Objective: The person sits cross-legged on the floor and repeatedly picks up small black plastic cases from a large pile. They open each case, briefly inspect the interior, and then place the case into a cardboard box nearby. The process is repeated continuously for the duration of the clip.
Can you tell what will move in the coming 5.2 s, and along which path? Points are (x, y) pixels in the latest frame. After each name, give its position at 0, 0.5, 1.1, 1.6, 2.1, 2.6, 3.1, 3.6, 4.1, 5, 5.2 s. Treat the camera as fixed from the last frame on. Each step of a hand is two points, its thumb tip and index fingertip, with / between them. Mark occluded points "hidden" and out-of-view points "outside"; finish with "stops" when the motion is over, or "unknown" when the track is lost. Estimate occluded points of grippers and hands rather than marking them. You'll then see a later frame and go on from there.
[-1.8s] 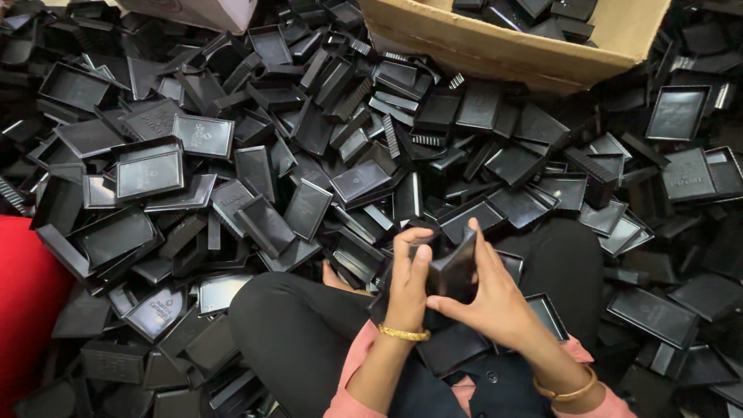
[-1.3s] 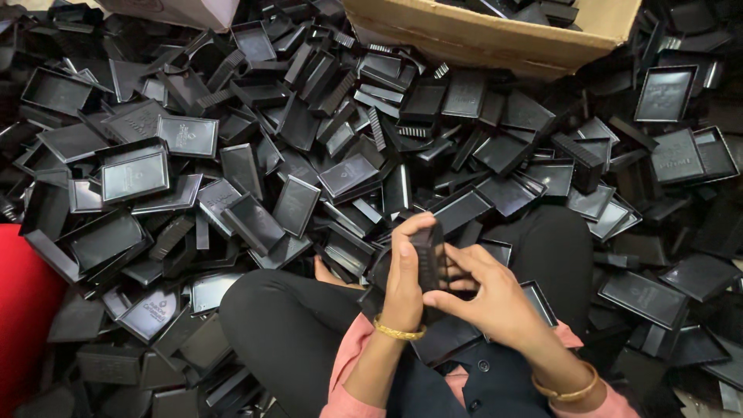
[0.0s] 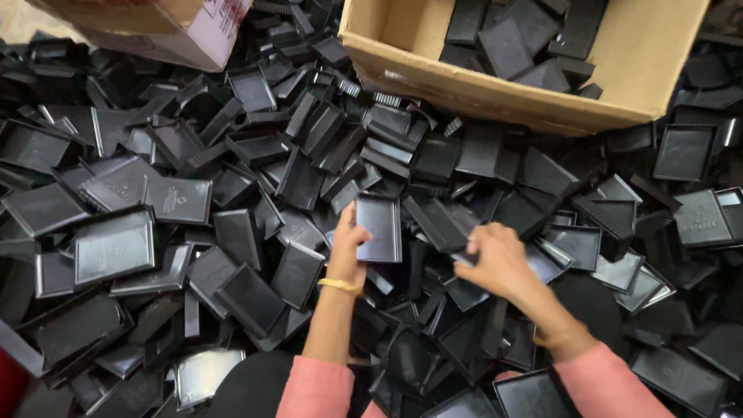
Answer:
black plastic case: (377, 229) (417, 247) (405, 277) hidden hidden hidden hidden hidden hidden hidden hidden
black plastic case lid: (441, 224) (421, 243) (408, 276) hidden hidden hidden hidden hidden hidden hidden hidden
black plastic case: hidden hidden hidden hidden (405, 218) (408, 243) (397, 245) (400, 256) (542, 32) (566, 59) (566, 59)
black plastic case lid: hidden hidden hidden hidden hidden hidden hidden hidden hidden (411, 224) (428, 230)
left hand: (377, 222)/(367, 180) (369, 226)/(399, 210) (352, 229)/(379, 250) (429, 188)/(428, 186) (372, 221)/(369, 191) (367, 219)/(393, 207) (366, 218)/(387, 204) (382, 219)/(367, 230) (387, 140)/(366, 145) (372, 217)/(387, 201) (364, 221)/(381, 201)
right hand: (458, 264)/(473, 245) (421, 283)/(443, 253) (423, 316)/(433, 286) (522, 141)/(517, 139) (444, 228)/(447, 206) (409, 270)/(425, 223) (409, 270)/(412, 232) (430, 262)/(415, 256) (553, 91)/(529, 92) (410, 252)/(423, 238) (421, 244)/(435, 219)

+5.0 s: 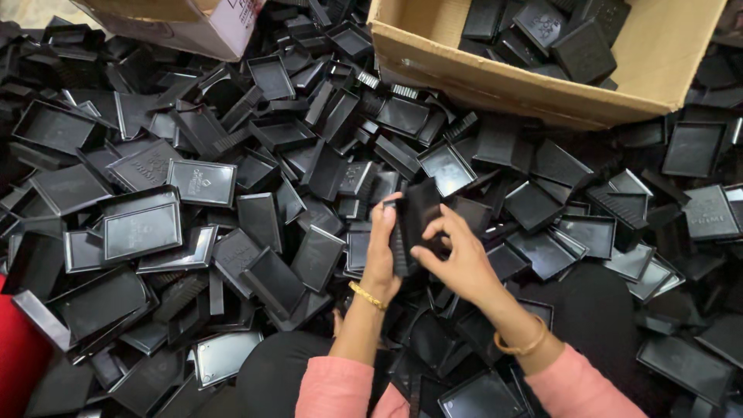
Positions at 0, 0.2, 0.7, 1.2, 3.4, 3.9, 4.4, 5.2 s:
black plastic case lid: (423, 216) (439, 223) (407, 233) (412, 242) hidden hidden hidden hidden
black plastic case: hidden hidden hidden hidden (326, 188) (323, 190) (304, 207) (322, 212)
left hand: (384, 208)/(398, 193) (377, 211)/(393, 193) (372, 213)/(391, 195) (396, 199)/(377, 218) (314, 199)/(291, 176) (308, 196)/(286, 173) (292, 200)/(287, 171) (290, 200)/(290, 172)
right hand: (420, 243)/(433, 230) (432, 236)/(446, 211) (413, 275)/(416, 233) (429, 259)/(437, 246) unknown

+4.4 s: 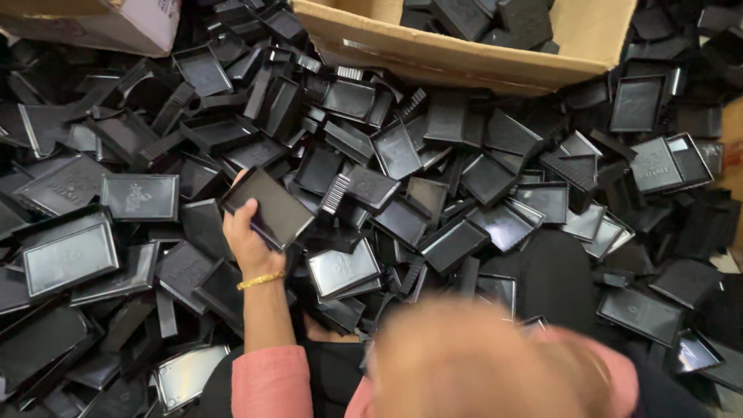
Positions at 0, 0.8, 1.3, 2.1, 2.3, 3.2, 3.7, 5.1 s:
black plastic case: (267, 208) (287, 211) (326, 235) (398, 242) (396, 252) hidden hidden hidden
black plastic case lid: hidden (321, 142) (422, 204) (405, 240) (400, 251) hidden hidden hidden
black plastic case lid: hidden hidden hidden hidden hidden (377, 223) (396, 232) (396, 232)
black plastic case: hidden hidden hidden (299, 177) (299, 177) (299, 177) (310, 180) (384, 260)
left hand: (253, 202)/(243, 171) (250, 204)/(246, 173) (286, 213)/(318, 195) (352, 224)/(385, 205) (357, 227)/(389, 211) (311, 181)/(326, 190) (331, 188)/(302, 152) (360, 219)/(345, 239)
right hand: outside (344, 144)/(308, 131) (446, 215)/(416, 184) (402, 279)/(412, 223) (403, 278)/(405, 232) (396, 207)/(401, 198) (475, 266)/(428, 229) (398, 278)/(404, 262)

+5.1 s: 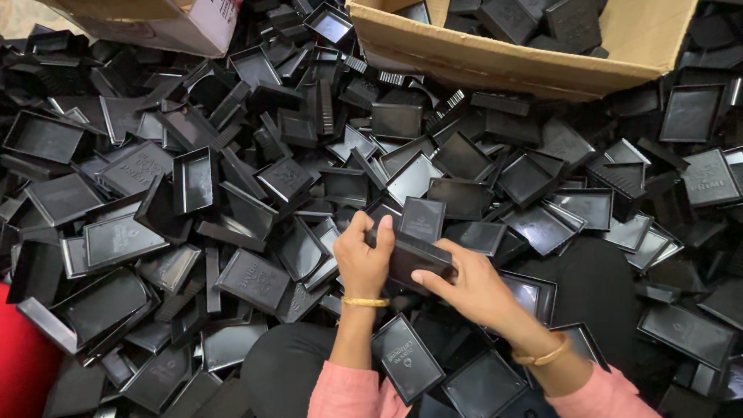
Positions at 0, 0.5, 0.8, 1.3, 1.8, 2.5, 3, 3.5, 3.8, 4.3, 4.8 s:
black plastic case: hidden hidden (308, 165) (347, 207) (356, 211) (373, 220) hidden hidden hidden hidden hidden
black plastic case lid: hidden hidden (368, 172) (369, 185) (377, 191) (373, 218) hidden hidden hidden hidden hidden
black plastic case lid: hidden hidden hidden hidden hidden hidden hidden hidden (372, 193) (411, 269) (411, 269)
left hand: (388, 216)/(372, 235) (318, 160)/(311, 162) (316, 175)/(310, 150) (313, 182)/(340, 163) (320, 180)/(349, 163) (332, 176)/(332, 199) (342, 102)/(316, 87) (368, 166)/(377, 140) (360, 191)/(358, 171) (389, 180)/(369, 151) (397, 199)/(394, 205)
right hand: (421, 278)/(429, 263) (432, 109)/(425, 113) (359, 186)/(369, 174) (361, 221)/(378, 181) (371, 228)/(385, 181) (385, 235)/(390, 213) (498, 87)/(487, 70) (454, 228)/(445, 187) (476, 191)/(472, 167) (464, 223)/(457, 180) (422, 239)/(431, 180)

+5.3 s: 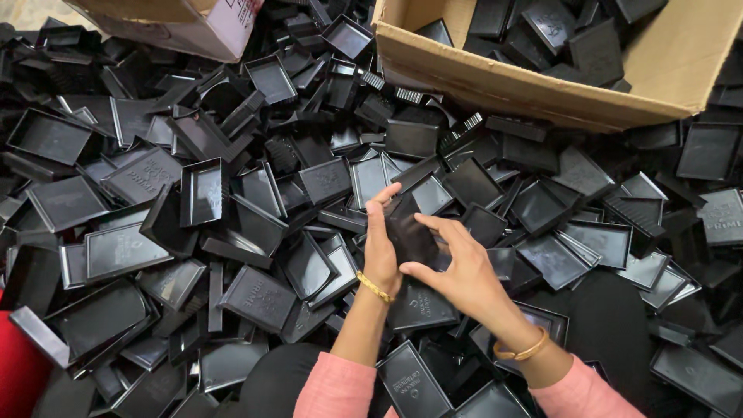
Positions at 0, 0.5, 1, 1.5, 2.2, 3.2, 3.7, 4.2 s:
black plastic case: (409, 232) (394, 244) (536, 48) stops
black plastic case: hidden hidden hidden (389, 157) (342, 218) (400, 234) (403, 251) (560, 4)
left hand: (368, 204)/(400, 191) (351, 200)/(358, 215) (472, 121)/(480, 106) (395, 193)/(381, 172) (295, 207)/(322, 182) (356, 206)/(392, 195) (346, 205)/(365, 219) (382, 227)/(405, 201)
right hand: (407, 270)/(420, 219) (410, 262)/(423, 246) (474, 207)/(484, 177) (461, 217)/(460, 198) (470, 244)/(470, 197) (403, 266)/(415, 209) (415, 278)/(426, 248) (485, 104)/(477, 83)

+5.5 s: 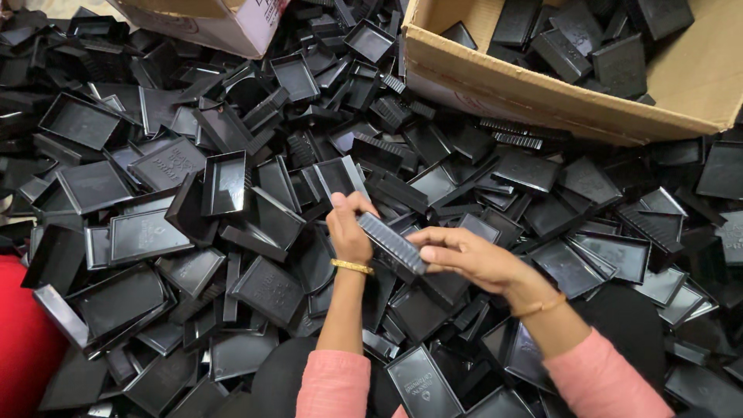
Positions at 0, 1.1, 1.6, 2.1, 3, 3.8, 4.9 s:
black plastic case: (391, 244) (492, 22) stops
black plastic case: hidden hidden (343, 225) (399, 225) (520, 69) hidden hidden
black plastic case lid: hidden (446, 200) (467, 196) (404, 225) (520, 69) hidden hidden
left hand: (334, 196)/(370, 217) (399, 184)/(405, 165) (305, 204)/(343, 184) (367, 201)/(390, 182) (377, 175)/(368, 163) (377, 153)/(387, 102) (377, 101)/(380, 98)
right hand: (423, 252)/(403, 238) (463, 194)/(455, 179) (471, 209)/(489, 196) (390, 258)/(414, 214) (598, 121)/(571, 97) (400, 141)/(389, 91) (510, 273)/(513, 247)

